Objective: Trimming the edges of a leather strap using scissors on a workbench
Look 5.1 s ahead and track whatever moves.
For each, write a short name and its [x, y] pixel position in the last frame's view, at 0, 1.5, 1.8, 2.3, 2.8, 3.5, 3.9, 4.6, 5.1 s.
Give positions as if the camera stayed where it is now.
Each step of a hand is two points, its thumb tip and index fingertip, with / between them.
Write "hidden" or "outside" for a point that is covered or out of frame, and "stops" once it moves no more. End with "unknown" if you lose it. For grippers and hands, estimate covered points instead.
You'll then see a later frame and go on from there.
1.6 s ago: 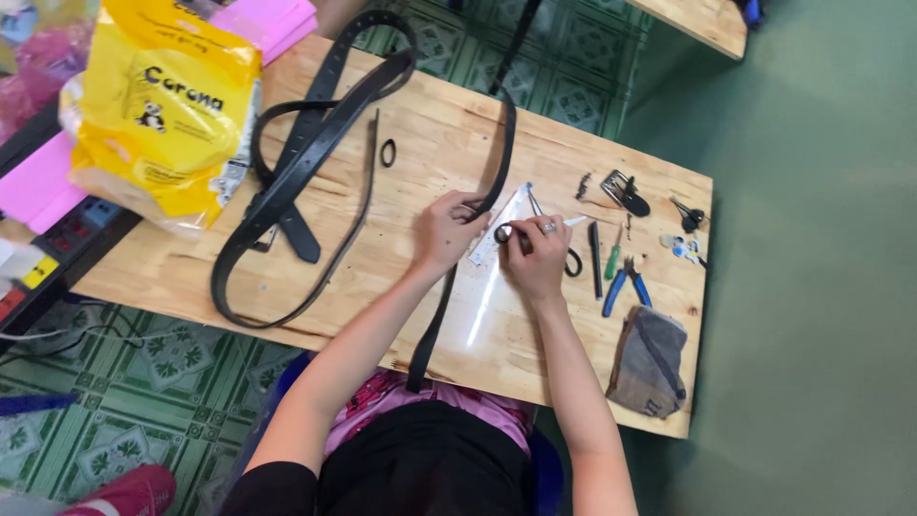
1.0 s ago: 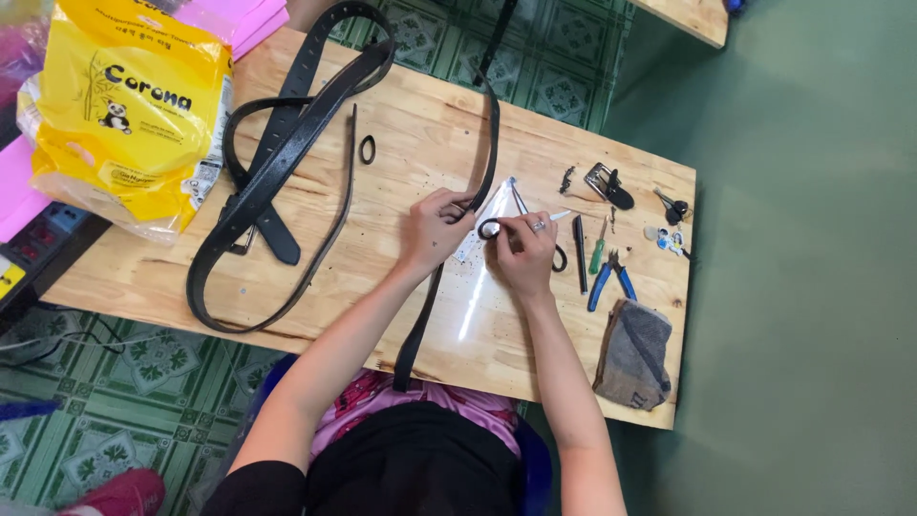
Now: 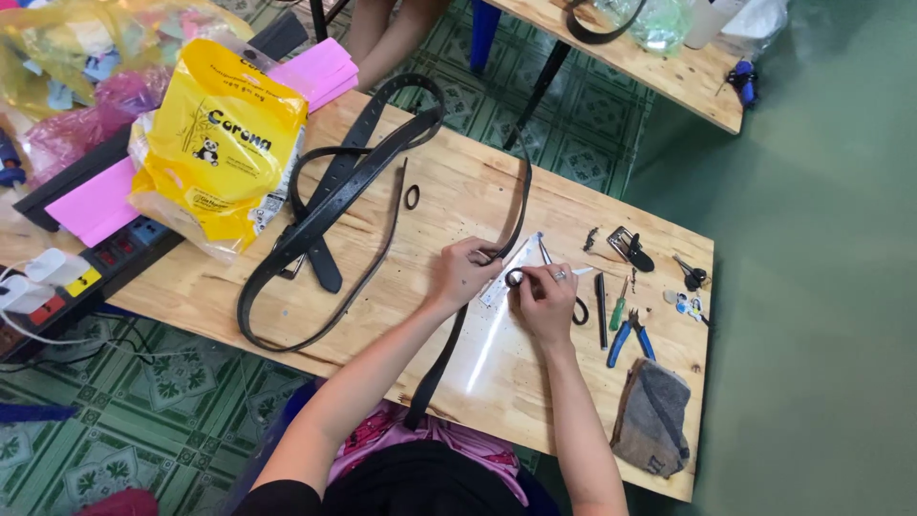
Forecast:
black leather strap: [484, 269] [484, 271] [482, 271] [482, 276] [481, 275] [488, 274] [490, 271] [493, 274] [505, 279]
right hand: [525, 274]/[522, 272] [525, 276]/[521, 274] [524, 275]/[521, 273] [525, 276]/[522, 274] [525, 277]/[522, 274] [527, 278]/[524, 276] [526, 277]/[525, 275] [520, 278]/[543, 251] [513, 284]/[532, 253]

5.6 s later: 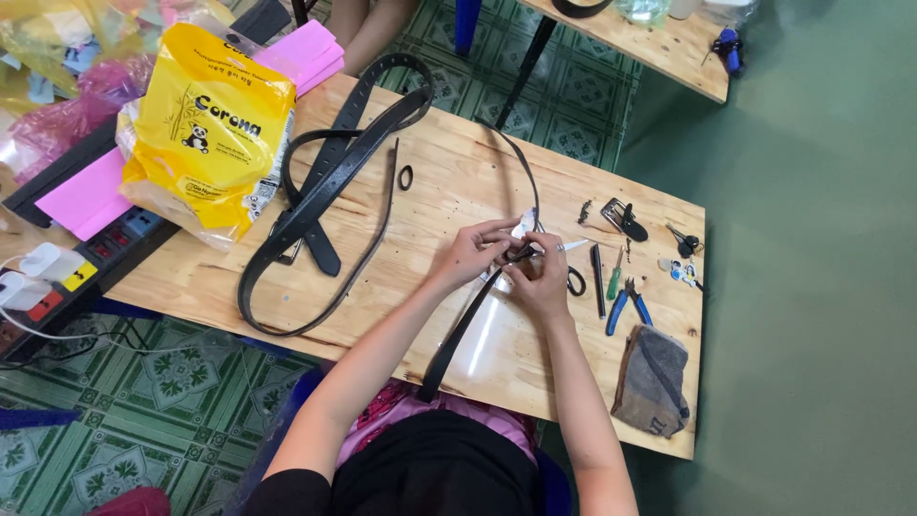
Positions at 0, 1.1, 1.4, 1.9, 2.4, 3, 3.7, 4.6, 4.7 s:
black leather strap: [510, 258] [514, 252] [517, 253] [515, 249] [508, 250] [492, 251] [463, 238] [468, 234] [468, 232]
black-handled scissors: [549, 251] [549, 251] [549, 251] [549, 251] [549, 251] [549, 251] [555, 250] [572, 239] [574, 238]
left hand: [508, 243]/[519, 219] [490, 238]/[506, 210] [492, 218]/[472, 189] [474, 221]/[486, 224] [515, 237]/[514, 225] [507, 233]/[501, 224] [466, 201]/[479, 198] [475, 204]/[484, 202] [476, 202]/[485, 201]
right hand: [502, 269]/[528, 231] [496, 266]/[529, 236] [498, 265]/[530, 236] [497, 265]/[529, 233] [499, 264]/[530, 228] [503, 254]/[525, 226] [556, 260]/[569, 248] [572, 253]/[577, 236] [578, 251]/[580, 237]

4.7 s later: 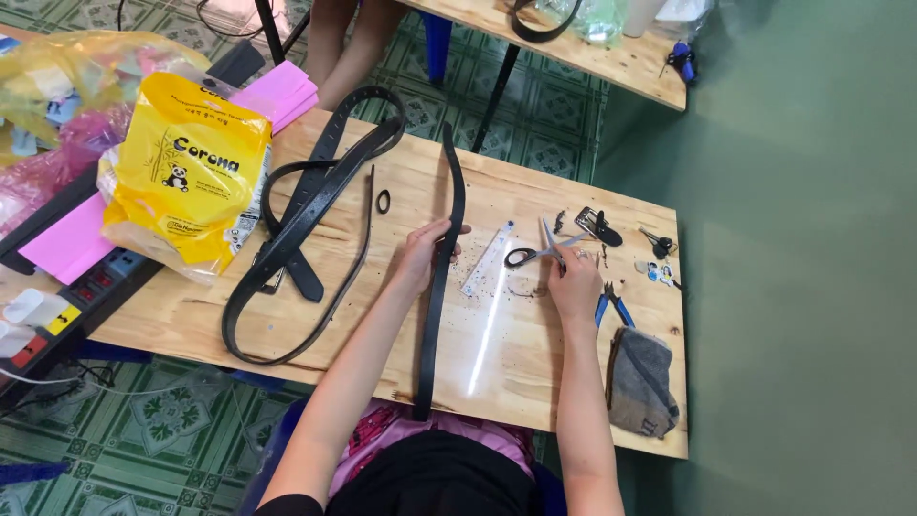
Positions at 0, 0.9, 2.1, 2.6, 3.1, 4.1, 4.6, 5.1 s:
black-handled scissors: [550, 249] [504, 261] [497, 261] [500, 258] [503, 259] [506, 254] [501, 261] [508, 264]
left hand: [451, 222]/[460, 220] [462, 226]/[467, 232] [464, 229]/[467, 232] [463, 230]/[467, 233] [464, 232]/[467, 234] [465, 231]/[469, 231] [468, 237]/[473, 238] [471, 240]/[477, 243]
right hand: [555, 262]/[555, 248] [504, 266]/[507, 261] [501, 262]/[496, 265] [506, 261]/[500, 263] [508, 259]/[502, 259] [514, 264]/[518, 264] [521, 265]/[516, 265] [523, 267]/[518, 258]

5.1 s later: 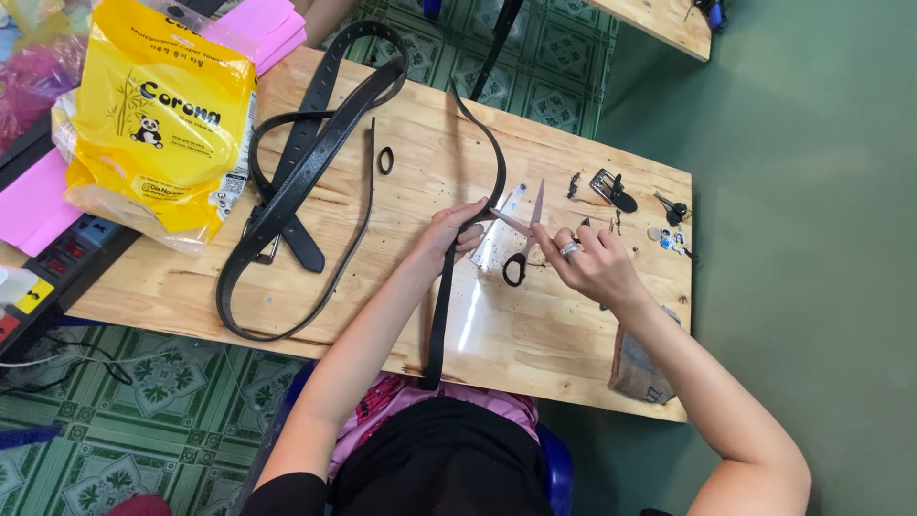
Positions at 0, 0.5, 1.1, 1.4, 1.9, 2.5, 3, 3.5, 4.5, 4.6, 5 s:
black leather strap: [466, 226] [468, 225] [471, 230] [467, 228] [471, 228] [470, 229] [472, 231] [473, 233] [481, 217] [481, 219] [485, 224]
black-handled scissors: [532, 235] [533, 228] [533, 249] [531, 235] [535, 236] [537, 224] [531, 252] [531, 249] [557, 247] [557, 244] [540, 229]
left hand: [486, 205]/[491, 207] [485, 202]/[487, 202] [493, 208]/[497, 206] [488, 201]/[492, 200] [490, 201]/[495, 201] [488, 200]/[492, 203] [491, 208]/[494, 209] [496, 210]/[492, 200] [492, 209]/[480, 186] stops
right hand: [550, 240]/[544, 230] [539, 257]/[553, 225] [542, 252]/[540, 264] [548, 238]/[544, 241] [561, 236]/[547, 231] [555, 234]/[538, 224] [538, 245]/[538, 264] [536, 256]/[533, 255] [565, 257]/[560, 251] [567, 253]/[561, 249] [548, 239]/[541, 233]

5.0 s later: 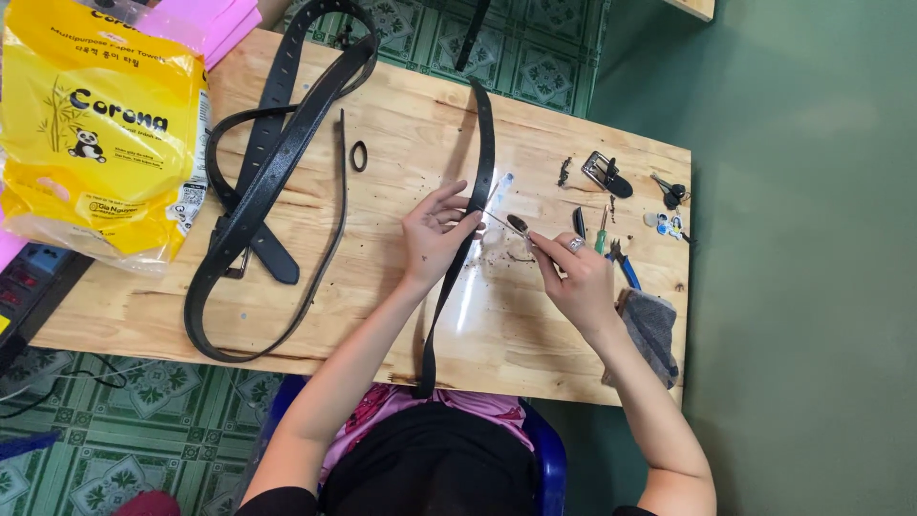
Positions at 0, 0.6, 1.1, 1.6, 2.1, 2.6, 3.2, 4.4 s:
left hand: [476, 215]/[461, 183] [477, 217]/[465, 191] [472, 221]/[465, 197] [473, 207]/[476, 199] [484, 212]/[490, 208] [484, 213]/[487, 211] stops
right hand: [535, 246]/[527, 241] [556, 246]/[540, 237] [545, 252]/[533, 241] [550, 230]/[540, 229] [548, 246]/[547, 245] [546, 246]/[548, 249] [539, 249]/[543, 238] [539, 243]/[533, 231]

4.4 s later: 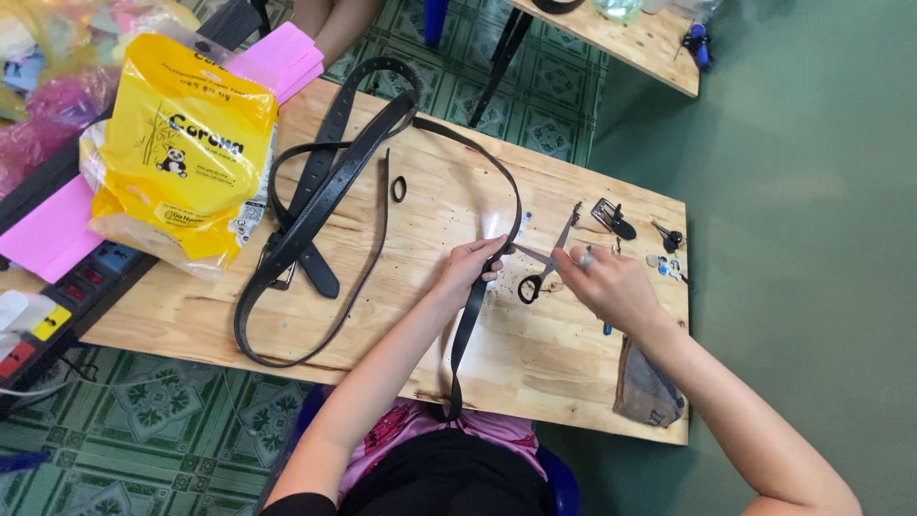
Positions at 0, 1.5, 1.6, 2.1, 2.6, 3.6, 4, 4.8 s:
black leather strap: [502, 252] [504, 254] [505, 255] [470, 262] [466, 262] [489, 261] [483, 253] [490, 256]
black-handled scissors: [552, 262] [547, 282] [544, 283] [567, 261] [553, 247] stops
small green-handled screwdriver: [611, 275] [611, 275] [611, 275] [611, 275] [611, 275] [611, 275] [590, 270] [538, 257]
left hand: [507, 237]/[510, 241] [512, 240]/[511, 240] [510, 241]/[508, 241] [481, 219]/[485, 232] [478, 218]/[485, 234] [500, 242]/[500, 243] [494, 227]/[492, 235] [498, 238]/[505, 235]
right hand: [566, 267]/[561, 257] [552, 271]/[551, 304] [547, 274]/[554, 307] [561, 267]/[573, 284] [562, 251]/[564, 254] [540, 259]/[545, 237] [605, 269]/[612, 263] [540, 262]/[536, 256]

